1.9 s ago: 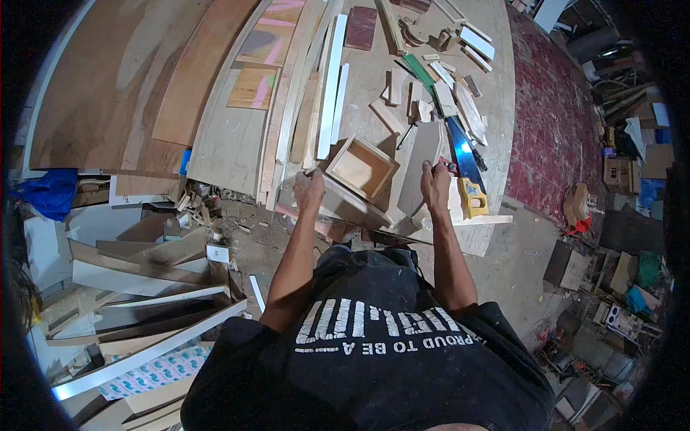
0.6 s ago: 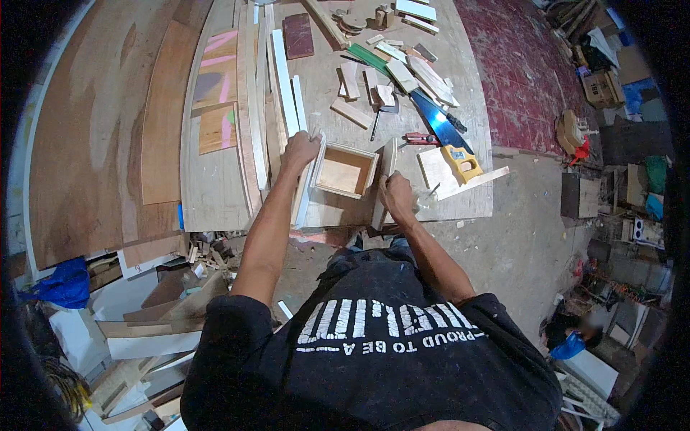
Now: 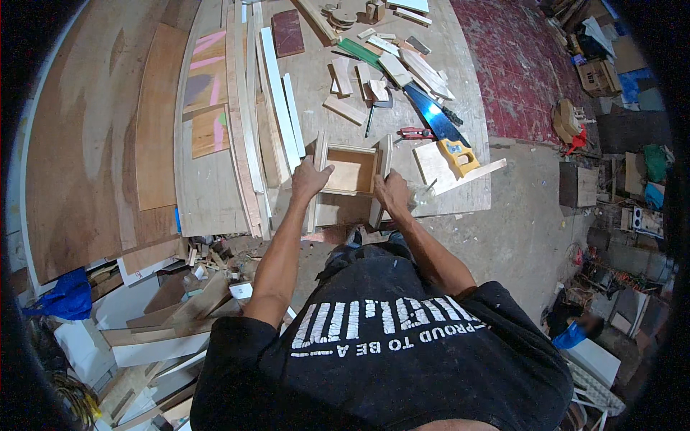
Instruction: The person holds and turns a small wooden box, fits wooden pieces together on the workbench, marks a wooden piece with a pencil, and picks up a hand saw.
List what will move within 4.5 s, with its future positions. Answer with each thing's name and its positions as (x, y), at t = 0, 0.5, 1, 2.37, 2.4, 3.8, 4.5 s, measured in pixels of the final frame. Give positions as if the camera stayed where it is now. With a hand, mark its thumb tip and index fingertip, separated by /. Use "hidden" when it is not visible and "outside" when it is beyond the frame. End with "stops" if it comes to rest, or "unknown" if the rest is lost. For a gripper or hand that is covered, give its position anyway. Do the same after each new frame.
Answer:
white-faced plywood panel with cut corners: (382, 180) (382, 178) (382, 176) (381, 180) (380, 177) (380, 176) (407, 171)
left hand: (332, 168)/(312, 161) (330, 169)/(315, 166) (326, 167)/(316, 164) (370, 169)/(366, 166) (371, 170)/(368, 167) (372, 172)/(372, 171) (317, 211)/(304, 204)
right hand: (377, 176)/(387, 181) (372, 179)/(385, 186) (375, 180)/(387, 185) (379, 163)/(380, 179) (379, 161)/(378, 177) (378, 162)/(378, 175) (408, 148)/(417, 170)

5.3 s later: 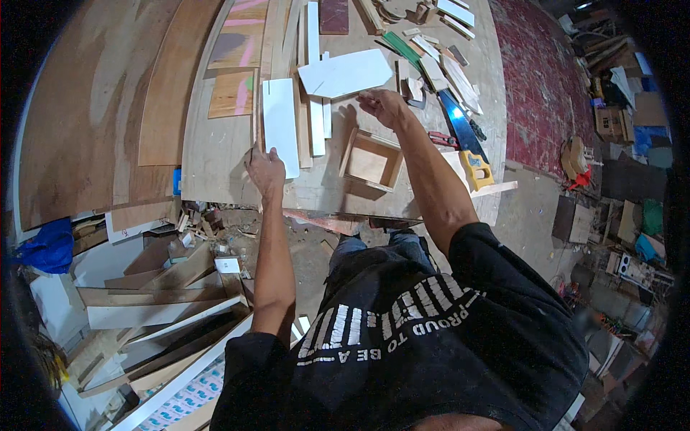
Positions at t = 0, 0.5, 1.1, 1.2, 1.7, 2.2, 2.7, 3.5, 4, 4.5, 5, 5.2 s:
small open wooden box: (372, 161) (364, 162) (368, 161) (370, 162) (371, 161) (366, 161) (373, 163) (383, 166) (512, 210) (552, 269) (527, 313) (529, 314)
left hand: (270, 155)/(258, 149) (335, 146)/(332, 146) (341, 149)/(338, 154) (345, 153)/(339, 155) (350, 154)/(340, 143) (339, 152)/(333, 151) (340, 154)/(332, 162) (336, 188)/(329, 147) (407, 222)/(412, 158) (463, 287)/(420, 228) (465, 313)/(441, 262) (473, 308)/(453, 260)
right hand: (364, 89)/(359, 88) (388, 160)/(385, 164) (393, 162)/(386, 166) (391, 164)/(386, 167) (383, 168)/(385, 164) (381, 172)/(384, 169) (381, 174)/(386, 173) (402, 196)/(403, 156) (474, 205)/(479, 155) (528, 254)/(525, 188) (516, 277)/(503, 231) (527, 271)/(511, 232)

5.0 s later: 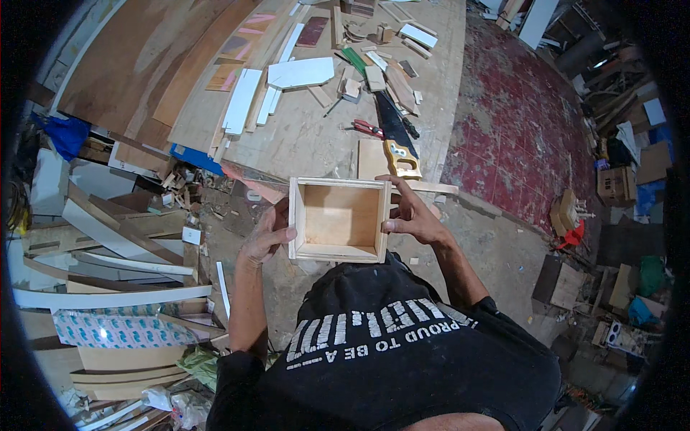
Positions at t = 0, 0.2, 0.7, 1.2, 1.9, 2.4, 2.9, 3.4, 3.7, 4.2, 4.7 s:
small open wooden box: (339, 220) (352, 225) (425, 225) (496, 205) (481, 187) (460, 162) (458, 141) (456, 148) (462, 158) (465, 165) (479, 181)
left hand: (294, 234)/(301, 194) (309, 237)/(316, 197) (399, 242)/(391, 198) (484, 211)/(461, 176) (456, 160)/(457, 152) (420, 137)/(429, 136) (417, 116)/(425, 116) (421, 116)/(433, 119) (429, 126)/(432, 124) (429, 132)/(432, 127) (449, 169)/(448, 144)
right hand: (383, 229)/(378, 180) (402, 227)/(394, 188) (460, 199)/(450, 186) (527, 189)/(508, 166) (515, 162)/(492, 149) (488, 125)/(464, 135) (484, 102)/(460, 111) (483, 117)/(459, 124) (491, 130)/(471, 130) (499, 134)/(478, 132) (516, 160)/(497, 143)

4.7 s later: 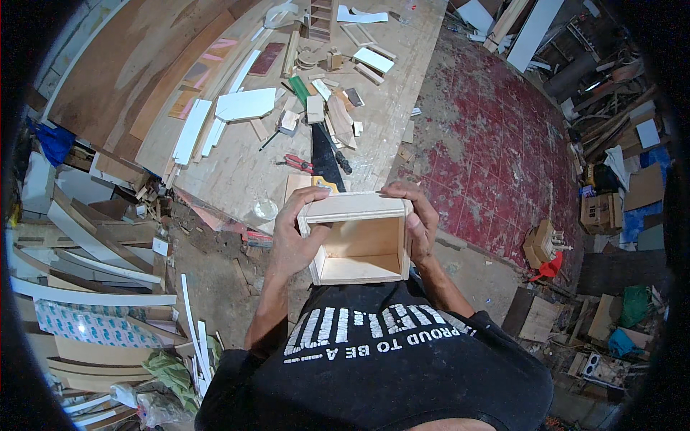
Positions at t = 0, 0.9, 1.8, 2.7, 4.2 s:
small open wooden box: (357, 237) (368, 247) (373, 231) (355, 176) (339, 165)
left hand: (324, 223)/(325, 195) (342, 232)/(337, 206) (341, 196)/(346, 198) (320, 142)/(329, 151) (299, 143)/(297, 141)
right hand: (408, 214)/(392, 191) (410, 221)/(395, 202) (415, 192)/(411, 177) (359, 220)/(353, 200) (395, 146)/(399, 113)

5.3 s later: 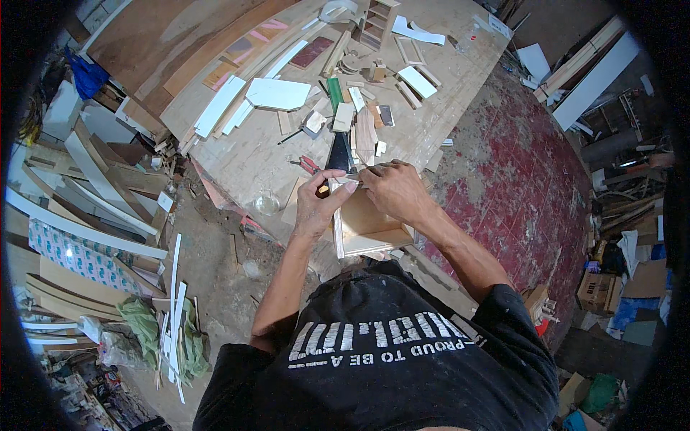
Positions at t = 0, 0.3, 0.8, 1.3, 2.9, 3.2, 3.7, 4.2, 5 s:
small open wooden box: (370, 219) (369, 220) (368, 221) (373, 214) (391, 198) (406, 183) (416, 168) (418, 166) (427, 159)
left hand: (352, 186)/(345, 177) (349, 189)/(343, 179) (352, 200)/(340, 181) (353, 199)/(338, 178) (360, 172)/(352, 169) (372, 159)/(363, 159) (373, 147)/(369, 151) (368, 141)/(377, 148) (383, 147)/(395, 149)
right hand: (373, 187)/(371, 178) (371, 188)/(368, 178) (375, 198)/(364, 178) (405, 189)/(400, 167) (422, 177)/(414, 163) (430, 159)/(421, 147) (433, 142)/(424, 127) (440, 132)/(423, 129) (450, 132)/(433, 129)

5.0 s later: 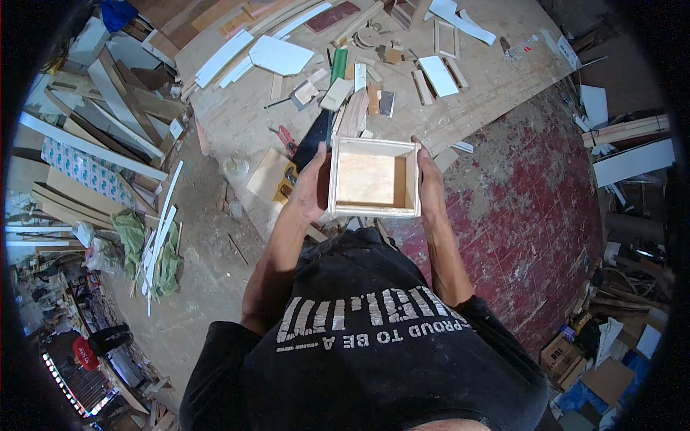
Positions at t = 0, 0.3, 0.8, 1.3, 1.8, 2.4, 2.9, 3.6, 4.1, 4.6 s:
small open wooden box: (374, 177) (370, 178) (383, 172) (448, 146) (496, 104) (493, 83) stops
left hand: (329, 148)/(351, 151) (330, 149)/(350, 151) (343, 149)/(362, 152) (395, 120)/(401, 131) (275, 187)/(282, 186) (241, 293)/(245, 290) (254, 281)/(255, 280) (249, 274)/(248, 276) (140, 409)/(135, 406) (179, 290)/(183, 281)
right hand: (424, 150)/(410, 138) (421, 147)/(408, 136) (414, 184)/(407, 175) (455, 175)/(444, 169) (500, 124)/(493, 121) (501, 97)/(496, 99) (514, 113)/(507, 118) (363, 278)/(370, 280) (325, 286)/(328, 292) (319, 241)/(324, 245)

